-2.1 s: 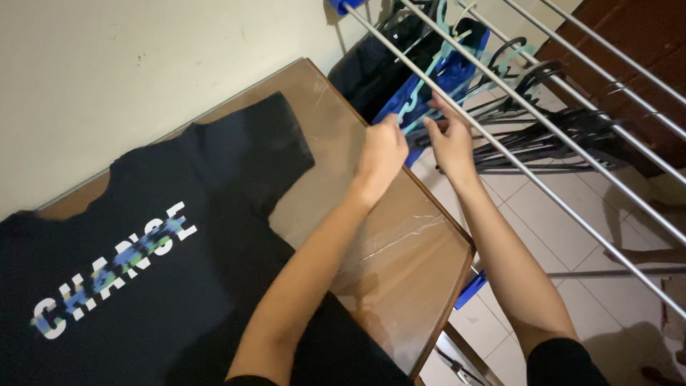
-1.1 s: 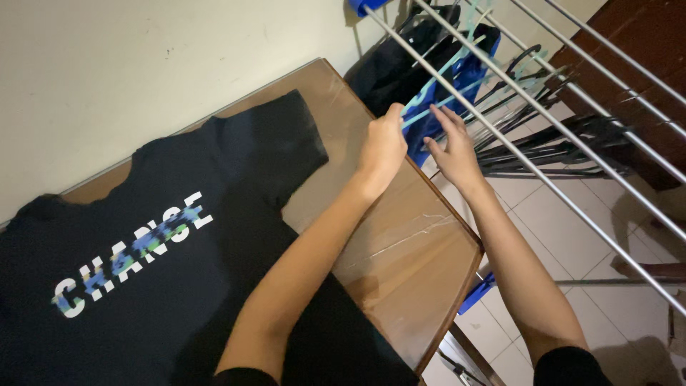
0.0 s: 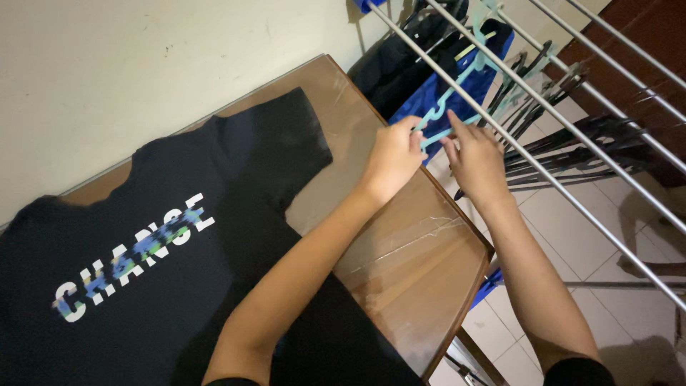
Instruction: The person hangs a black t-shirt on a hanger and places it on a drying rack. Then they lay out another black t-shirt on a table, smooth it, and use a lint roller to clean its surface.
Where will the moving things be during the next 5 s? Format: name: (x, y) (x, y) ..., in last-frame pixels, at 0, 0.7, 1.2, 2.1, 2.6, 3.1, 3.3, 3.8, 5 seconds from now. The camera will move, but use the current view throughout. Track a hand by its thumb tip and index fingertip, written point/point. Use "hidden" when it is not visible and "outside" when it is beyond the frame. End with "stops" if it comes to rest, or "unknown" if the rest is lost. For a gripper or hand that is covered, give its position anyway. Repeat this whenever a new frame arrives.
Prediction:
black t-shirt with CHANGE print: (171, 289) (171, 289) (171, 289) (171, 289) (171, 289) (148, 295) (118, 309) (104, 321) (101, 319)
mint green plastic hanger: (472, 86) (416, 125) (314, 123) (228, 149) (105, 153) (97, 165) (80, 149) (63, 148) (57, 150)
left hand: (420, 132)/(425, 125) (344, 153)/(355, 153) (241, 173)/(257, 169) (133, 202)/(149, 190) (47, 209)/(25, 195) (18, 227)/(3, 214) outside outside outside
right hand: (443, 143)/(450, 115) (423, 154)/(423, 123) (373, 130)/(369, 93) (278, 139)/(272, 128) (137, 133)/(135, 125) (121, 136)/(104, 131) (99, 129)/(88, 111) (88, 129)/(74, 111) (79, 126)/(58, 118)

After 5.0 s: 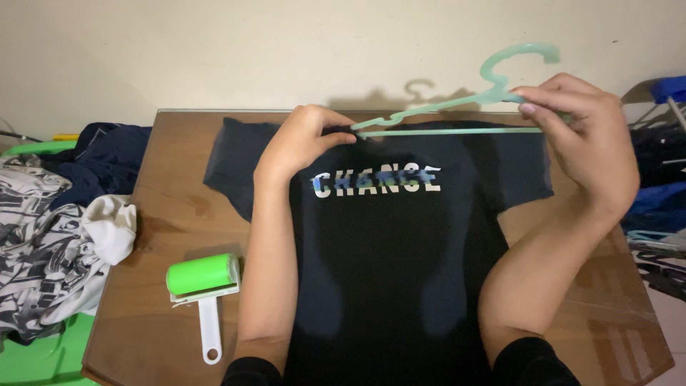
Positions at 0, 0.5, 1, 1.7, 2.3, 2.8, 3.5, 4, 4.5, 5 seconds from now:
mint green plastic hanger: (482, 110) (441, 114) (448, 109) (479, 97) (449, 115) (426, 107) (398, 94) (332, 77) (334, 90) (367, 104)
left hand: (352, 139)/(355, 123) (372, 129)/(378, 108) (348, 104)/(353, 95) (347, 100)/(344, 89) (350, 91)/(349, 86) (361, 111)/(354, 100) (355, 104)/(350, 94) (298, 84)/(284, 83) (303, 98)/(294, 95) (337, 105)/(327, 100)
right hand: (526, 105)/(518, 92) (473, 110)/(461, 94) (480, 107)/(468, 91) (513, 97)/(500, 84) (476, 113)/(464, 98) (457, 103)/(445, 90) (383, 157)/(376, 133) (429, 168)/(426, 156) (448, 103)/(438, 102) (417, 122)/(415, 91)

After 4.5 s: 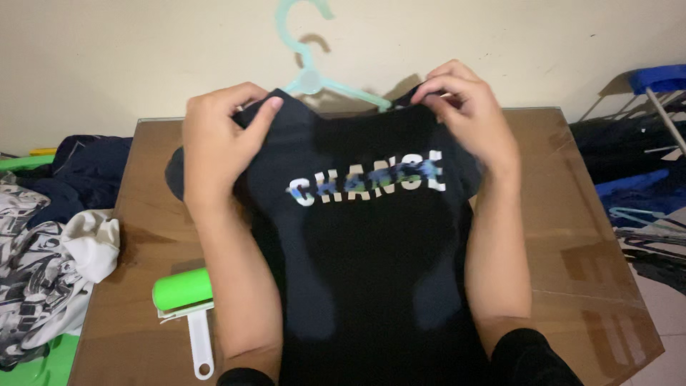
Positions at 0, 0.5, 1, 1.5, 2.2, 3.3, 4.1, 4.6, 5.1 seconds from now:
black t-shirt with CHANGE print: (373, 241) (373, 247) (372, 245) (372, 248) (397, 270) (430, 239) (419, 220) (409, 201) (416, 211)
mint green plastic hanger: (311, 91) (344, 104) (318, 72) (346, 89) (350, 65) (459, 33) (474, 36) (487, 39) (474, 39)
left hand: (278, 101)/(269, 98) (313, 107)/(303, 102) (287, 84)/(273, 84) (310, 98)/(298, 95) (310, 81)/(295, 77) unknown
right hand: (426, 100)/(416, 99) (396, 121)/(392, 90) (400, 146)/(390, 133) (442, 130)/(432, 105) (472, 176)/(455, 163) (627, 17)/(623, 30) unknown

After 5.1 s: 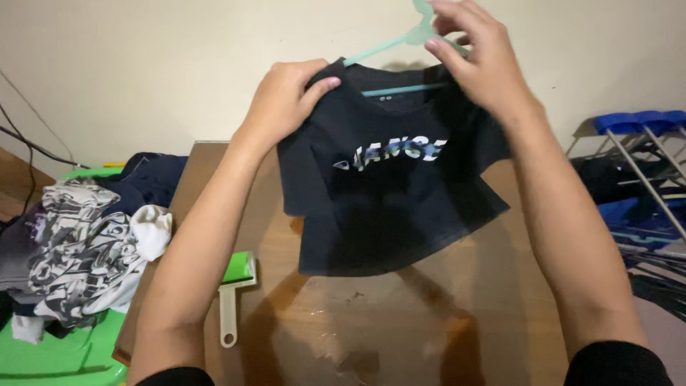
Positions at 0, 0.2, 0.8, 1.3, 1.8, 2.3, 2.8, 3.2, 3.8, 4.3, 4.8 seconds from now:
black t-shirt with CHANGE print: (386, 177) (377, 170) (367, 162) (365, 170) (363, 165) (356, 146) (325, 118) (338, 135) (362, 150) (357, 154) (350, 145)
mint green plastic hanger: (413, 51) (372, 31) (342, 11) (357, 17) (359, 7) outside outside outside outside outside outside
left hand: (335, 82)/(326, 79) (299, 66)/(293, 65) (268, 38)/(238, 43) (286, 50)/(255, 54) (256, 39)/(244, 46) (221, 5)/(210, 24) outside outside (318, 22)/(292, 16) (333, 13)/(320, 15) (324, 4)/(315, 5)
right hand: (431, 46)/(428, 14) (459, 69)/(461, 37) (462, 36)/(464, 24) (450, 37)/(451, 25) (444, 44)/(454, 15) (437, 69)/(459, 24) (524, 31)/(539, 10) outside outside (474, 13)/outside (408, 84)/(419, 29)

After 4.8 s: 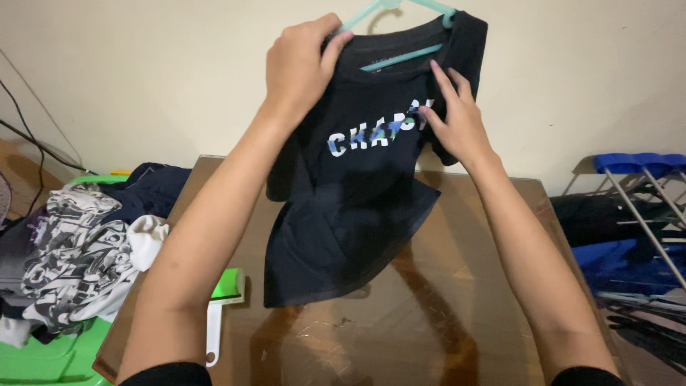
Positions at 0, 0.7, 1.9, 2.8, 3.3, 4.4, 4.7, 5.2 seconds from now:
black t-shirt with CHANGE print: (359, 166) (369, 174) (499, 152) (575, 248) (585, 247) (565, 248) (573, 244) (577, 246)
mint green plastic hanger: (394, 19) (404, 29) (541, 74) (557, 198) (568, 215) (685, 294) (685, 281) (675, 267)
left hand: (349, 33)/(340, 33) (361, 40)/(348, 42) (491, 57)/(480, 66) (512, 206)/(505, 201) (524, 221)/(515, 216) (626, 295)/(613, 289) (628, 285)/(617, 281) (625, 273)/(608, 272)
right hand: (419, 112)/(434, 62) (466, 114)/(492, 77) (570, 174)/(577, 157) (597, 311)/(634, 288) (598, 301)/(621, 269) (684, 329)/outside (653, 335)/(684, 328) outside/(682, 320)

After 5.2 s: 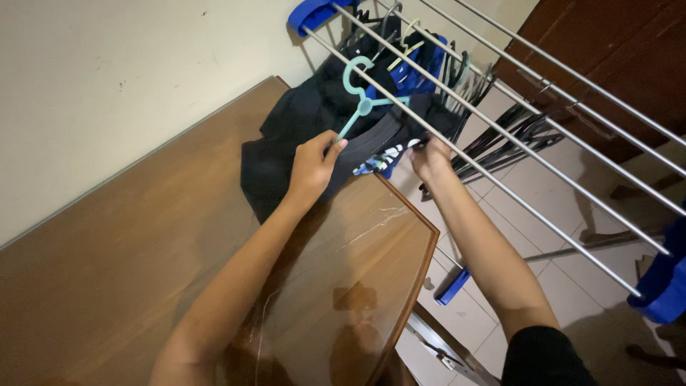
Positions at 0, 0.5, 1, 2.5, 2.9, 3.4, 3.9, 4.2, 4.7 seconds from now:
black t-shirt with CHANGE print: (322, 129) (332, 131) (341, 135) (344, 145) (344, 137) (344, 140) (338, 142) (349, 142) (404, 189)
mint green plastic hanger: (367, 108) (394, 109) (409, 114) (426, 111) (443, 88) stops
left hand: (344, 140)/(338, 146) (366, 144)/(360, 146) (383, 146)/(373, 155) (408, 142)/(399, 150) (417, 119)/(408, 125) (421, 109)/(414, 113) (404, 125)/(394, 117) (364, 153)/(360, 147) (409, 180)/(410, 179)
right hand: (431, 126)/(422, 120) (408, 168)/(425, 139) (469, 104)/(473, 84) (458, 104)/(447, 100) (459, 109)/(449, 103) (456, 111)/(448, 102) (390, 168)/(384, 160) (392, 148)/(393, 128) (428, 138)/(429, 114)

